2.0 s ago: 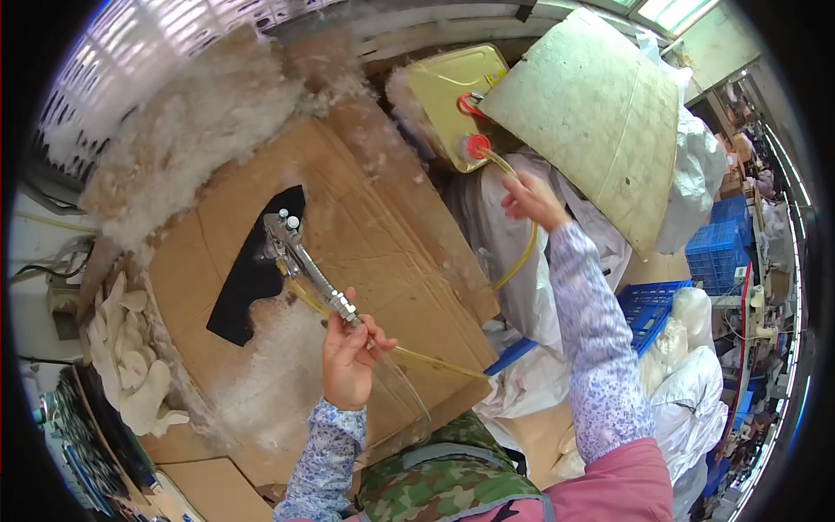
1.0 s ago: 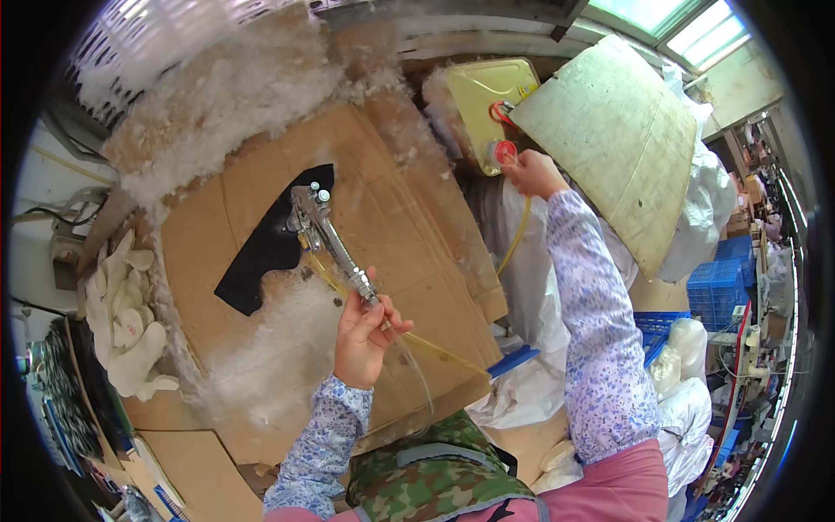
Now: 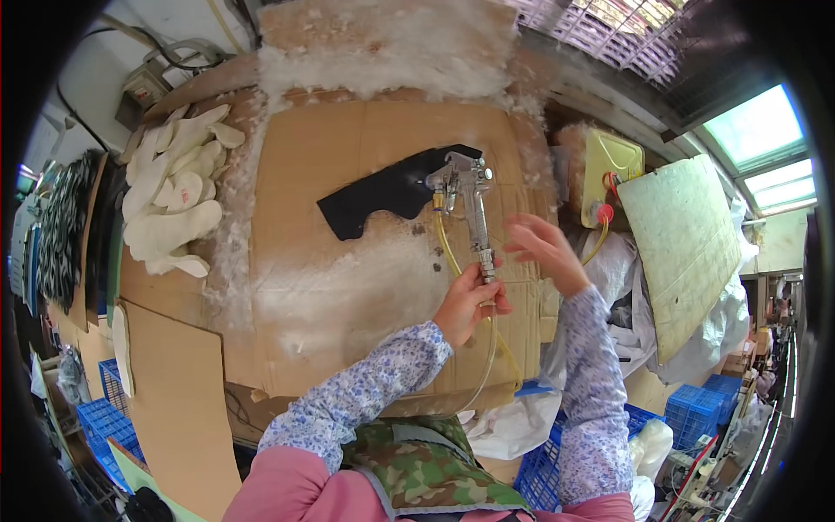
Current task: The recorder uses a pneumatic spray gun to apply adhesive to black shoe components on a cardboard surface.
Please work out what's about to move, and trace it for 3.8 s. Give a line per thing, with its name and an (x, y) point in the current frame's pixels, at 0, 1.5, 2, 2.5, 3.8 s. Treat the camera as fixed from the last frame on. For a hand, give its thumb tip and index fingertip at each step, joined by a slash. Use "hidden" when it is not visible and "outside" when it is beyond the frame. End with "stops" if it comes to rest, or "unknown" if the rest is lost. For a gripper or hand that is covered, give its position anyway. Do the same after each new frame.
metal spray gun: (467, 183) (474, 174) (473, 177) (450, 182) (452, 180)
black shoe upper piece: (391, 189) (408, 183) stops
yellow glue hose: (450, 254) (467, 271) (464, 270) (447, 276) (453, 281)
left hand: (495, 284)/(499, 263) (389, 210)/(400, 202) (389, 210)/(400, 201) (389, 209)/(398, 204) (386, 203)/(400, 200)
right hand: (516, 230)/(511, 223) (461, 188)/(463, 200) (459, 190)/(463, 201) (438, 201)/(442, 212) (440, 199)/(444, 209)

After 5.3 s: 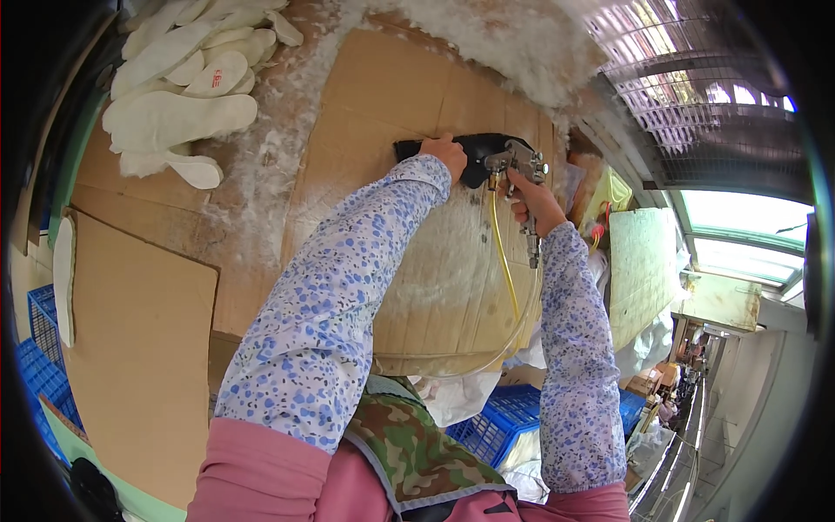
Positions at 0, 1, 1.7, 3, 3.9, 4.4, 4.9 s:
metal spray gun: (523, 162) (521, 162) (522, 161) (523, 161) (521, 163) (571, 199) (585, 268)
yellow glue hose: (502, 254) (503, 256) (504, 256) (504, 255) (504, 255) (527, 274) (533, 320)
left hand: (448, 167)/(455, 167) (449, 165)/(456, 166) (450, 164)/(456, 166) (454, 164)/(456, 162) (450, 163)/(456, 166) (449, 168)/(462, 166) (425, 162)/(438, 139)
right hand: (511, 172)/(505, 186) (508, 171)/(509, 189) (507, 172)/(508, 189) (505, 172)/(507, 189) (506, 172)/(507, 190) (589, 212)/(549, 212) (598, 287)/(559, 279)

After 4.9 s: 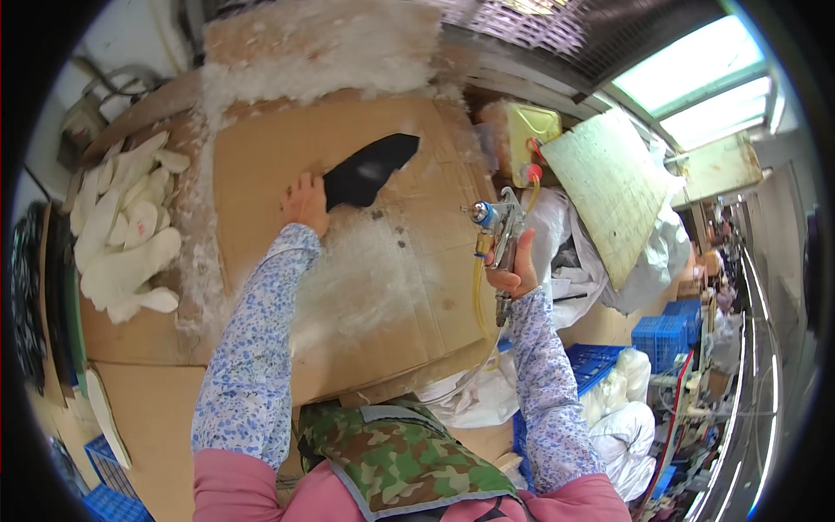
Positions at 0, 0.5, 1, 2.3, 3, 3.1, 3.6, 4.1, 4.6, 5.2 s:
metal spray gun: (506, 219) (544, 278) (553, 299) (563, 333) (567, 319) (568, 317) (564, 313) (563, 304) (588, 271) (378, 167)
black shoe upper piece: (363, 174) (352, 173) (351, 171) (333, 165) (332, 163) (332, 163) (329, 163) (320, 162) (334, 174) (339, 183)
yellow glue hose: (478, 298) (510, 334) (518, 351) (535, 368) (540, 359) (540, 357) (535, 353) (529, 339) (555, 330) (418, 219)
left hand: (318, 207)/(318, 182) (305, 207)/(307, 180) (298, 208)/(305, 178) (285, 204)/(290, 171) (284, 205)/(288, 174) (284, 205)/(288, 173) (282, 204)/(286, 173) (271, 200)/(278, 168) (275, 244)/(282, 218) (303, 213)/(291, 188)
right hand: (532, 230)/(484, 244) (567, 290)/(525, 298) (571, 313)/(541, 309) (574, 339)/(541, 342) (575, 333)/(556, 330) (574, 332)/(557, 329) (571, 328)/(552, 326) (572, 322)/(549, 313) (580, 296)/(571, 286) (385, 191)/(395, 182)

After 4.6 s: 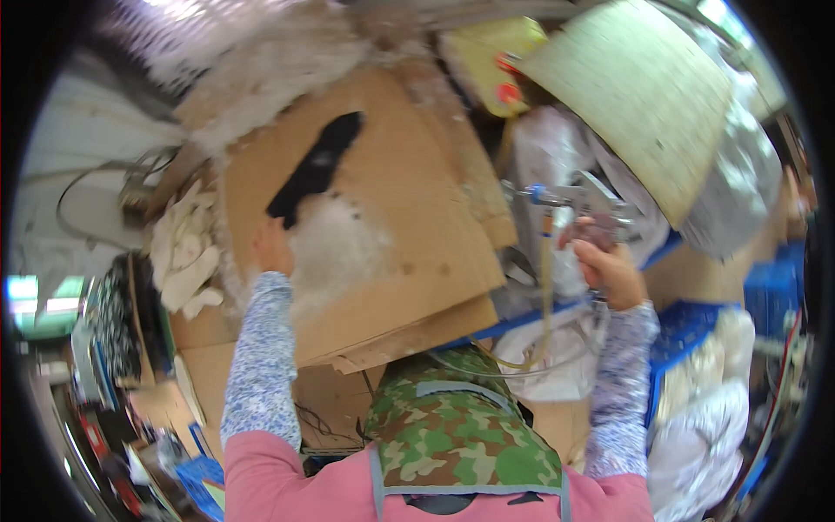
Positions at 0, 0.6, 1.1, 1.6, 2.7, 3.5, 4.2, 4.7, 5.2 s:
metal spray gun: (590, 204) (324, 156) (344, 157) (333, 147) (328, 147) (328, 146) (319, 167) (313, 193) (327, 200)
yellow glue hose: (545, 294) (418, 183) (475, 193) (489, 183) (484, 178) (483, 179) (444, 220) (405, 242) (405, 247)
left hand: (278, 239)/(277, 217) (301, 208)/(287, 192) (309, 211)/(296, 193) (308, 208)/(299, 190) (308, 203)/(300, 187) (309, 204)/(300, 187) (302, 204)/(302, 199) (307, 220)/(312, 207) (313, 226)/(309, 205)
right hand: (577, 242)/(573, 230) (331, 175)/(345, 162) (344, 182)/(364, 167) (341, 177)/(348, 170) (339, 176)/(346, 168) (337, 176)/(346, 171) (318, 188)/(326, 194) (310, 215)/(316, 220) (320, 235)/(327, 230)

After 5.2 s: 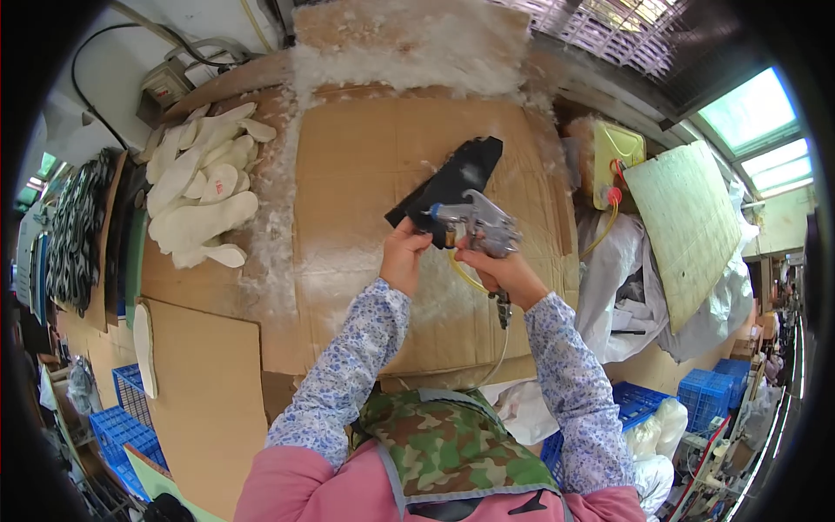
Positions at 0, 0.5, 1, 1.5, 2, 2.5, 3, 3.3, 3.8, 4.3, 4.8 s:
metal spray gun: (483, 224) (523, 260) (552, 314) (538, 362) (485, 338) (491, 342) (497, 343) (498, 347) (500, 353) (503, 358) (508, 360)
black shoe upper piece: (446, 185) (465, 207) (491, 236) (514, 263) (470, 270) (484, 264) (491, 267) (492, 270) (494, 273) (495, 278) (500, 280)
yellow glue hose: (466, 278) (486, 301) (599, 235) stops
left hand: (427, 235)/(427, 208) (453, 256)/(455, 234) (470, 291)/(476, 271) (471, 341)/(491, 315) (434, 322)/(447, 292) (428, 322)/(444, 289) (437, 329)/(452, 295) (440, 333)/(455, 301) (442, 340)/(455, 307) (444, 343)/(456, 311) (448, 347)/(461, 312)
right hand: (463, 257)/(461, 252) (496, 296)/(493, 278) (513, 344)/(522, 312) (515, 371)/(527, 350) (484, 362)/(493, 347) (487, 363)/(497, 353) (495, 364)/(504, 353) (498, 366)/(504, 354) (499, 372)/(507, 361) (502, 377)/(510, 365) (507, 381)/(515, 367)

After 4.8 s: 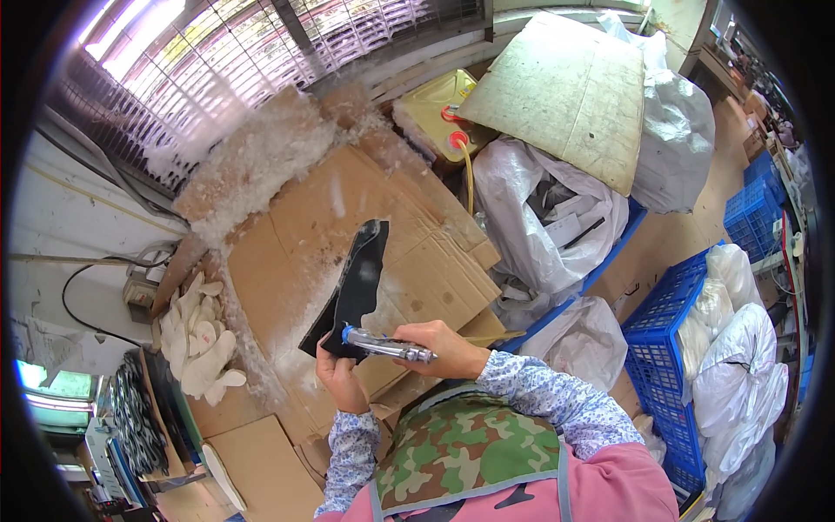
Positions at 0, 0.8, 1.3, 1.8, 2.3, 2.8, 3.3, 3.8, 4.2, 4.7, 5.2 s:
metal spray gun: (386, 345) (390, 344) (392, 344) (383, 332) (350, 216) (304, 223) (324, 199) (347, 203) stops
black shoe upper piece: (355, 290) (361, 291) (360, 291) (348, 282) (307, 231) (303, 235) (309, 235) (325, 243) stops
yellow glue hose: (471, 180) (471, 180) (471, 180) (471, 180) (426, 268) (405, 261) (432, 250) (442, 252) (446, 250) (454, 251) (425, 253)
left hand: (349, 358)/(337, 330) (356, 358)/(344, 329) (355, 358)/(342, 329) (333, 340)/(327, 315) (277, 259)/(277, 244) (291, 262)/(292, 244) (299, 259)/(294, 242) (297, 270)/(301, 261) (307, 271)/(308, 253) (305, 274)/(307, 253) (309, 278)/(307, 256)

